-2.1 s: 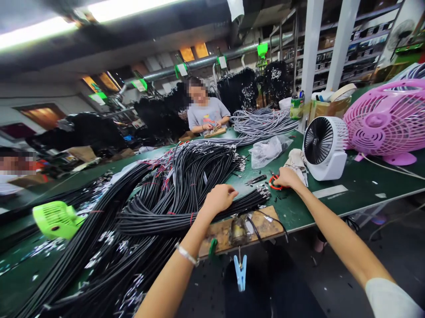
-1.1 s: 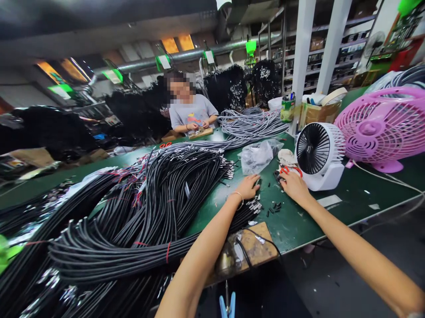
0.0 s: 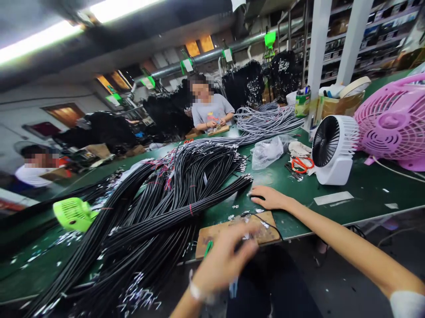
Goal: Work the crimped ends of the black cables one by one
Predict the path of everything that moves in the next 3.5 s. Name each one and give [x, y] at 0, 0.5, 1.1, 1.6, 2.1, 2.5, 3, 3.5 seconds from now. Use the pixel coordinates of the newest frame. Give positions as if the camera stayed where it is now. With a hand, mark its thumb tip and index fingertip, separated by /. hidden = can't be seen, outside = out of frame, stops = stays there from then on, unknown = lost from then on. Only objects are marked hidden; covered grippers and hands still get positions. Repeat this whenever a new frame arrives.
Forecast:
handful of cable scraps: hidden hidden [296, 259] [304, 270] [303, 263] [302, 265] [303, 255] [301, 256]
left hand: [256, 238]/[261, 228] [291, 239]/[304, 236] [295, 240]/[303, 230] [300, 247]/[311, 246] [300, 241]/[311, 238] [299, 243]/[311, 241] [300, 234]/[303, 227] [297, 236]/[301, 229]
right hand: [252, 200]/[248, 195] [269, 209]/[264, 210] [295, 200]/[291, 194] [292, 181]/[293, 175] [307, 198]/[311, 191] [304, 207]/[306, 200] [298, 206]/[296, 196] [297, 209]/[283, 205]

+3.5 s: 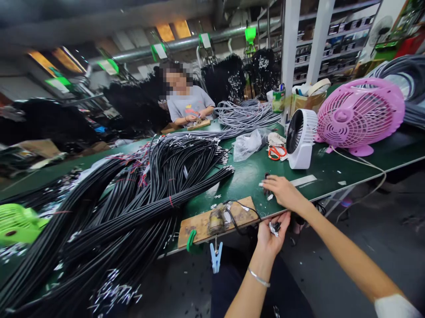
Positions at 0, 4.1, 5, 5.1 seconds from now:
black thread snips: [267, 179] [279, 181] stops
left hand: [274, 215]/[276, 209] [291, 224]/[292, 214] [144, 277]/[157, 260] [142, 275]/[156, 259]
right hand: [273, 192]/[261, 190] [249, 179]/[248, 175] [252, 184]/[250, 181] [240, 185]/[238, 180]

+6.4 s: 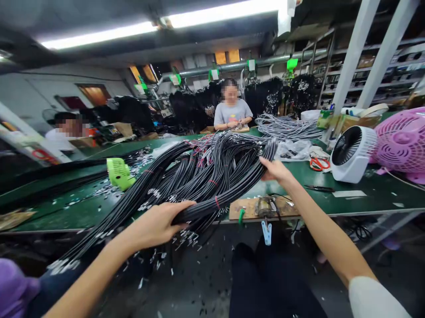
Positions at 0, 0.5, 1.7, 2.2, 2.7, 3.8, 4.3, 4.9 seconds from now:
black cable bundle with red tie: [217, 203] [213, 187] [215, 192] [213, 190] [213, 195] [215, 209] [214, 205] [220, 214]
left hand: [184, 219]/[198, 202] [183, 176]/[191, 167] [250, 190]/[249, 187] [253, 175]/[250, 166] [299, 315]/[307, 298] outside outside/[268, 303] [257, 277]/[260, 278]
right hand: [262, 157]/[262, 165] [299, 207]/[295, 209] [284, 201]/[281, 202] [260, 190]/[260, 183] [240, 196]/[245, 192] [245, 225]/[241, 216] [217, 213]/[222, 200] [276, 229]/[275, 227]

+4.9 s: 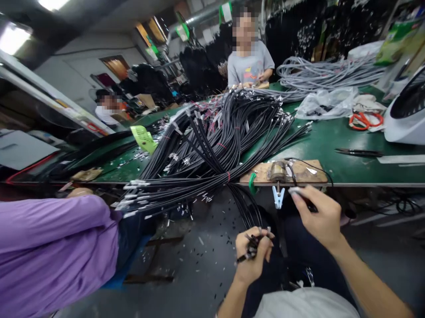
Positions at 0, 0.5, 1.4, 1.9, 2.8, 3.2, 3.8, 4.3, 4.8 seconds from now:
left hand: [265, 237]/[270, 239] [278, 241]/[275, 252] [283, 238]/[281, 236] [281, 235]/[280, 243] [278, 231]/[276, 241] [288, 241]/[290, 241] [285, 237]/[285, 243] [278, 242]/[276, 226] [274, 231]/[274, 230]
right hand: [291, 196]/[290, 194] [278, 234]/[279, 233] [285, 221]/[287, 234] [284, 222]/[280, 233] [291, 240]/[288, 237] [301, 238]/[290, 238] [288, 228]/[285, 234] [283, 230]/[281, 248] [284, 189]/[275, 203]

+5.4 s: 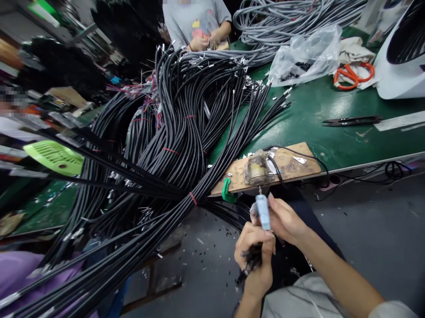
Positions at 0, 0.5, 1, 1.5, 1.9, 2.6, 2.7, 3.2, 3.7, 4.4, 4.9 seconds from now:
black cable bundle with red tie: [193, 199] [194, 200] [192, 204] [192, 207] [193, 206] [191, 203] [192, 202] [194, 202] [195, 202] [193, 208] [195, 203]
left hand: [267, 236]/[270, 239] [269, 251]/[265, 251] [277, 260]/[277, 261] [272, 263]/[280, 273] [280, 277]/[276, 282] [263, 257]/[268, 263] [261, 250]/[266, 255] [265, 237]/[270, 239] [272, 248]/[273, 246] [281, 264]/[281, 274] [291, 269]/[301, 277]
right hand: [268, 193]/[255, 212] [282, 227]/[282, 230] [276, 249]/[277, 258] [282, 260]/[275, 256] [281, 265]/[277, 269] [260, 210]/[268, 218] [257, 204]/[261, 217] [266, 197]/[252, 215] [281, 242]/[281, 241] [285, 284]/[277, 284] [358, 223]/[374, 215]

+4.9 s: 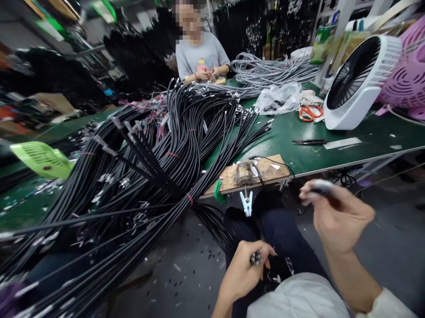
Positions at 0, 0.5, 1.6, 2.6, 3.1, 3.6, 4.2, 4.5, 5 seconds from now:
left hand: [267, 251]/[275, 259] [244, 257]/[242, 252] [250, 240]/[251, 249] [249, 232]/[254, 239] [256, 233]/[256, 238] [256, 234]/[258, 236] [248, 233]/[252, 251] [249, 234]/[253, 242] [249, 233]/[251, 247]
right hand: [300, 195]/[304, 186] [287, 129]/[288, 119] [248, 234]/[255, 239] [252, 218]/[251, 224] [261, 223]/[259, 220] [262, 223]/[257, 217] [255, 229]/[250, 214] [250, 228]/[257, 221] [252, 227]/[248, 234]

